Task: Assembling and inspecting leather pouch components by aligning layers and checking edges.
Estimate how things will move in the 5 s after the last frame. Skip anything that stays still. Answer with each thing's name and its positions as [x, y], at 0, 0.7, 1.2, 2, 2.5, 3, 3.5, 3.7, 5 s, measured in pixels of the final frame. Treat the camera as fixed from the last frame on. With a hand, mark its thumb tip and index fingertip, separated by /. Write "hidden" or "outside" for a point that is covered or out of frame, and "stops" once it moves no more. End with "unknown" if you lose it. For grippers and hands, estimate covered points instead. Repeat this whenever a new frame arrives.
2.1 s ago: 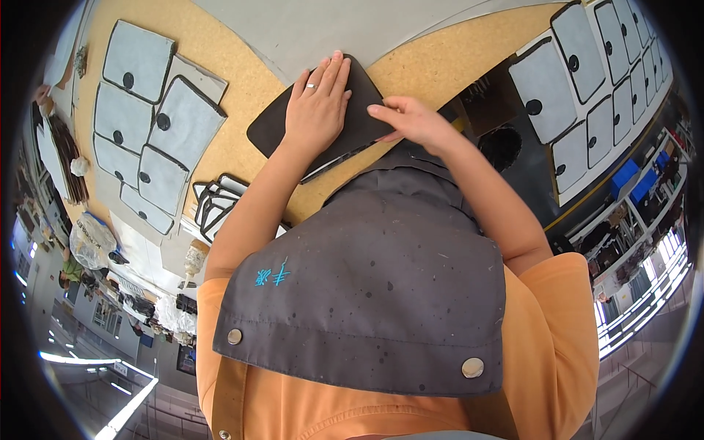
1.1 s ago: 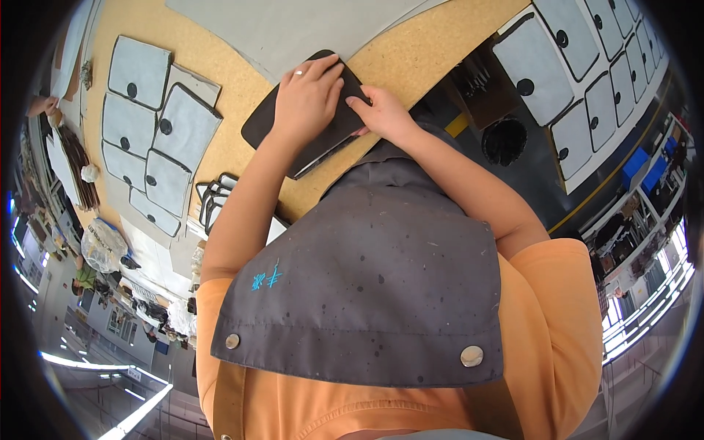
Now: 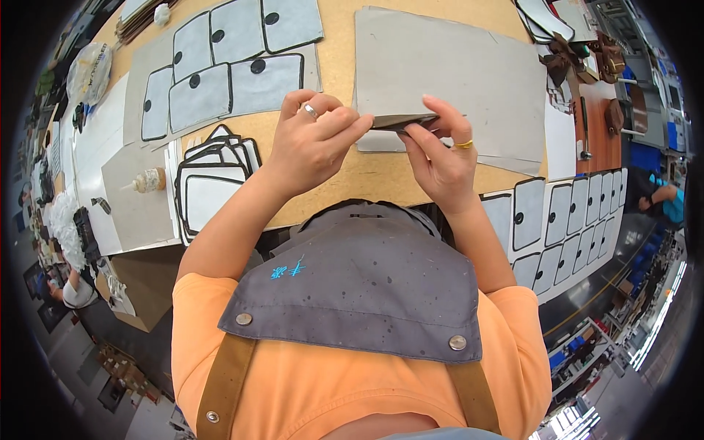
dark leather pouch with white lining: [394, 122] [367, 124] [360, 152] [370, 153] [364, 148] [367, 138] [358, 144] [355, 148] [364, 146]
left hand: [346, 127]/[367, 118] [320, 118]/[322, 116] [336, 148]/[346, 135] [375, 177]/[391, 154] [399, 186]/[408, 146] [352, 134]/[360, 128] [341, 154]/[346, 145] [338, 163]/[341, 155] [382, 132]/[377, 120]
right hand: [408, 131]/[415, 125] [388, 121]/[391, 112] [361, 108]/[363, 97] [385, 121]/[385, 109] [380, 112]/[383, 106] [402, 144]/[402, 139] [384, 166]/[391, 161] [379, 170]/[387, 165] [410, 143]/[405, 147]

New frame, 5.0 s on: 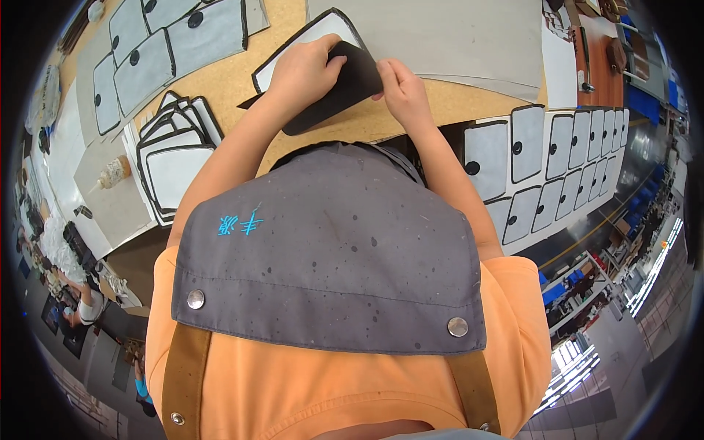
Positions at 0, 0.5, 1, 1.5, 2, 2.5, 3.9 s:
dark leather pouch with white lining: [324, 77] [325, 69] [323, 54] [326, 74] [324, 113] [329, 118] [329, 116]
left hand: [344, 59]/[336, 45] [350, 54]/[346, 27] [325, 94]/[327, 75] [281, 90]/[264, 74] [268, 122]/[250, 105] [278, 117]/[274, 113] [275, 136]/[281, 111]
right hand: [380, 67]/[375, 72] [380, 68]/[375, 77] [345, 71]/[338, 42] [339, 57]/[324, 48] [328, 100]/[320, 91] [315, 98]/[324, 92] [316, 99]/[324, 92]

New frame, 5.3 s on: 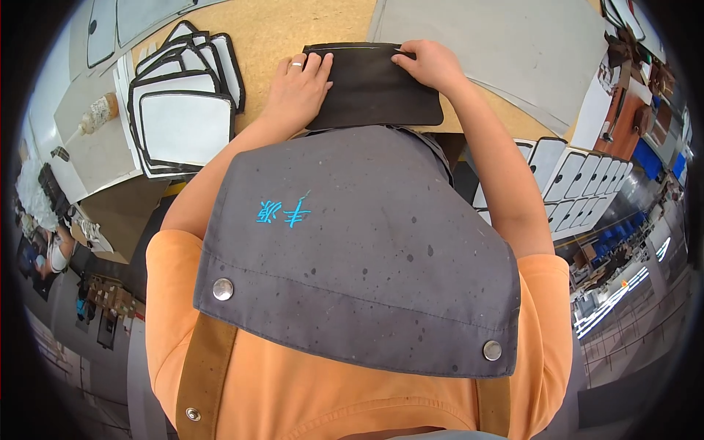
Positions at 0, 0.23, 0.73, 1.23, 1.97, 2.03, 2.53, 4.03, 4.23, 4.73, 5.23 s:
dark leather pouch with white lining: [372, 86] [372, 85] [371, 84] [367, 84] [367, 84] [367, 84] [368, 83] [368, 81] [369, 81] [365, 85] [352, 72]
left hand: [326, 85]/[331, 56] [362, 93]/[373, 63] [364, 90]/[374, 65] [364, 92]/[371, 65] [391, 94]/[408, 70] [391, 92]/[408, 69] [392, 92]/[409, 70] [398, 87]/[406, 68] [397, 85]/[406, 69] [380, 81]/[395, 60] [320, 87]/[321, 52]
right hand: [397, 60]/[403, 56] [393, 59]/[399, 54] [419, 70]/[426, 74] [417, 70]/[421, 72] [412, 70]/[418, 73] [413, 71]/[419, 73] [428, 66]/[429, 67] [442, 37]/[443, 34] [428, 80]/[421, 59] [425, 78]/[413, 51] [369, 74]/[348, 50]

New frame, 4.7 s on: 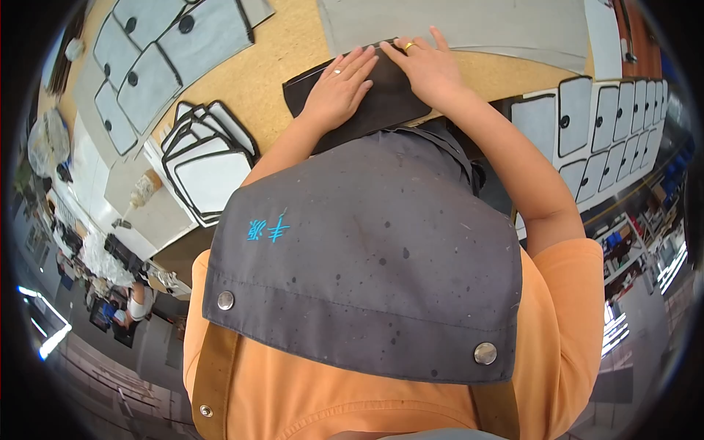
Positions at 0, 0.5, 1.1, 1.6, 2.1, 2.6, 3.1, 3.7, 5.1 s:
dark leather pouch with white lining: [357, 93] [342, 86] [351, 83] [328, 79] [322, 79] [315, 70] [328, 59] [316, 63] [393, 86]
left hand: [370, 85]/[375, 59] [320, 110]/[307, 80] [315, 85]/[301, 67] [372, 107]/[368, 79] [268, 88]/[266, 63] [245, 84]/[237, 63] [246, 80]/[235, 61] [248, 79]/[243, 61] [303, 78]/[311, 56]
right hand: [411, 65]/[389, 44] [357, 82]/[328, 68] [400, 43]/[403, 31] [378, 83]/[384, 107] [439, 25]/[421, 1] [437, 36]/[425, 24] [437, 35]/[443, 9] [441, 41]/[436, 22] [458, 63]/[461, 54]

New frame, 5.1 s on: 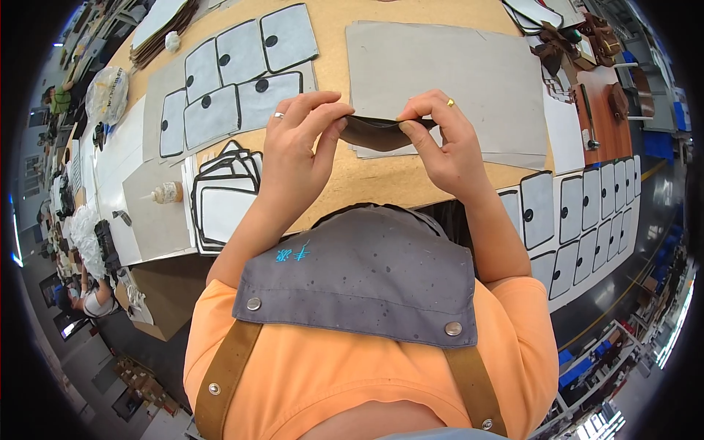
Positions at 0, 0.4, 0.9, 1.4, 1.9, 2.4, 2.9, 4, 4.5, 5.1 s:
dark leather pouch with white lining: [376, 132] [382, 164] [374, 152] [371, 139] [372, 141] [376, 148] [357, 165] [363, 141] [347, 156] [356, 168]
left hand: [339, 120]/[345, 111] [349, 139]/[364, 132] [345, 130]/[360, 124] [343, 132]/[357, 124] [360, 135]/[361, 128] [372, 143]/[371, 138] [357, 150]/[351, 140] [345, 154]/[348, 140] [328, 157]/[327, 153] [327, 168]/[324, 167]
right hand: [407, 124]/[408, 119] [418, 127]/[418, 122] [412, 138]/[415, 128] [406, 136]/[405, 130] [395, 138]/[400, 133] [392, 142]/[398, 139] [387, 150]/[389, 143] [385, 135]/[382, 115] [365, 150]/[369, 147] [388, 153]/[385, 150]

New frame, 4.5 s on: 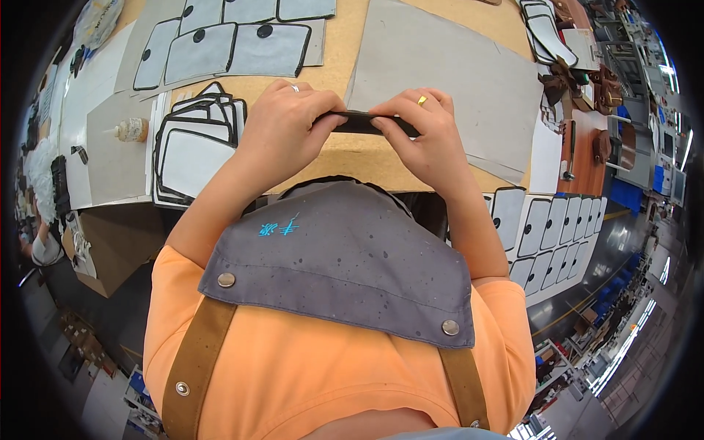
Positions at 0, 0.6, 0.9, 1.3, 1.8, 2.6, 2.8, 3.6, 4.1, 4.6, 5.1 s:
dark leather pouch with white lining: [357, 122] [362, 137] [364, 130] [374, 121] [364, 116] [373, 144] [370, 153] [367, 149] [381, 141] [374, 144] [395, 141]
left hand: [336, 117]/[336, 113] [332, 129]/[328, 128] [320, 128]/[318, 123] [346, 119]/[344, 114] [330, 102]/[334, 85] [371, 131]/[365, 123] [372, 135]/[364, 130] [375, 133]/[372, 126] [371, 127]/[365, 122] [368, 133]/[366, 126] [368, 123]/[365, 115]
right hand: [379, 120]/[382, 118] [397, 130]/[395, 127] [413, 126]/[415, 125] [403, 121]/[408, 111] [410, 130]/[416, 120] [395, 142]/[401, 141] [390, 149]/[395, 146] [388, 141]/[391, 140] [404, 139]/[407, 126] [395, 144]/[401, 140] [414, 132]/[418, 122]

